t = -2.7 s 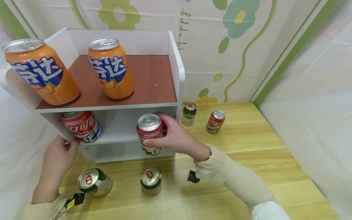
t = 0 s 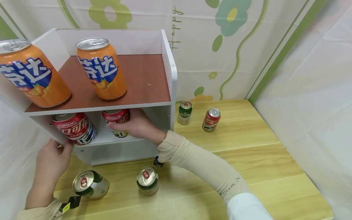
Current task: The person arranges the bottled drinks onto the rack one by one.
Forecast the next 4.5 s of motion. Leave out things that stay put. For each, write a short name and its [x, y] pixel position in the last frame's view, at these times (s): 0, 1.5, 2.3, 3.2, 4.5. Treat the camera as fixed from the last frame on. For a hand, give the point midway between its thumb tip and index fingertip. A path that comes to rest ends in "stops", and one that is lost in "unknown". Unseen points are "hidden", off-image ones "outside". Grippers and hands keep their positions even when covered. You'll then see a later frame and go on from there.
right hand: [109, 112] [112, 115] [113, 115] [127, 118] [153, 142]

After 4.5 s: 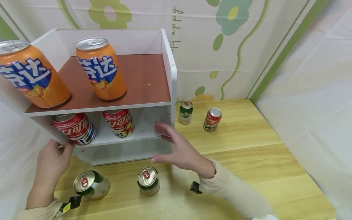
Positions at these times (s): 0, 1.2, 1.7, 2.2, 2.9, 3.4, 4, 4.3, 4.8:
right hand: [153, 142] [205, 118] [219, 113] [216, 116] [211, 114] stops

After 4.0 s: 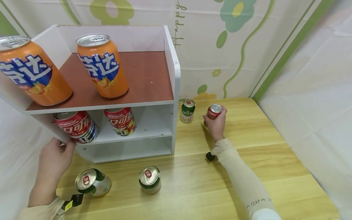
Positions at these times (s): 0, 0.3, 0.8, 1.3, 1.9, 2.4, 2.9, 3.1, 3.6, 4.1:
red cola can with purple print: [212, 115] [212, 115] [212, 117] [212, 119] [211, 122] [210, 123] [208, 126] [206, 127] [201, 134] [191, 141]
right hand: [212, 111] [213, 111] [213, 113] [212, 114] [211, 118] [209, 118] [207, 121] [205, 122] [198, 130] [187, 137]

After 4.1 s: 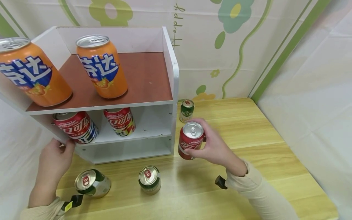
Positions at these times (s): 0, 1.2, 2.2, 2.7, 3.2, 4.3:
red cola can with purple print: [190, 141] [157, 136] [150, 127] [148, 123] [149, 121] [151, 119]
right hand: [186, 137] [150, 132] [141, 124] [142, 116] stops

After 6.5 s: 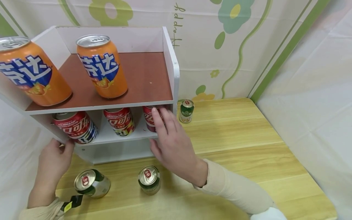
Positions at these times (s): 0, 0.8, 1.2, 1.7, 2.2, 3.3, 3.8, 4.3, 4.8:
right hand: [152, 126] [179, 126] [193, 113] [196, 107] [195, 104] [188, 105] [187, 107] stops

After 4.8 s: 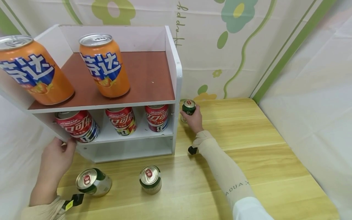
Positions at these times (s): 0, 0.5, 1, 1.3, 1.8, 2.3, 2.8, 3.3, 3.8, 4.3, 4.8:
green and white can: [188, 111] [188, 111] [188, 113] [190, 114] [192, 116] [191, 117] [193, 119] [195, 125] [192, 132] [176, 144] [153, 148]
right hand: [187, 107] [187, 108] [187, 110] [189, 111] [191, 113] [190, 113] [191, 116] [192, 121] [189, 131] [172, 144] [147, 149]

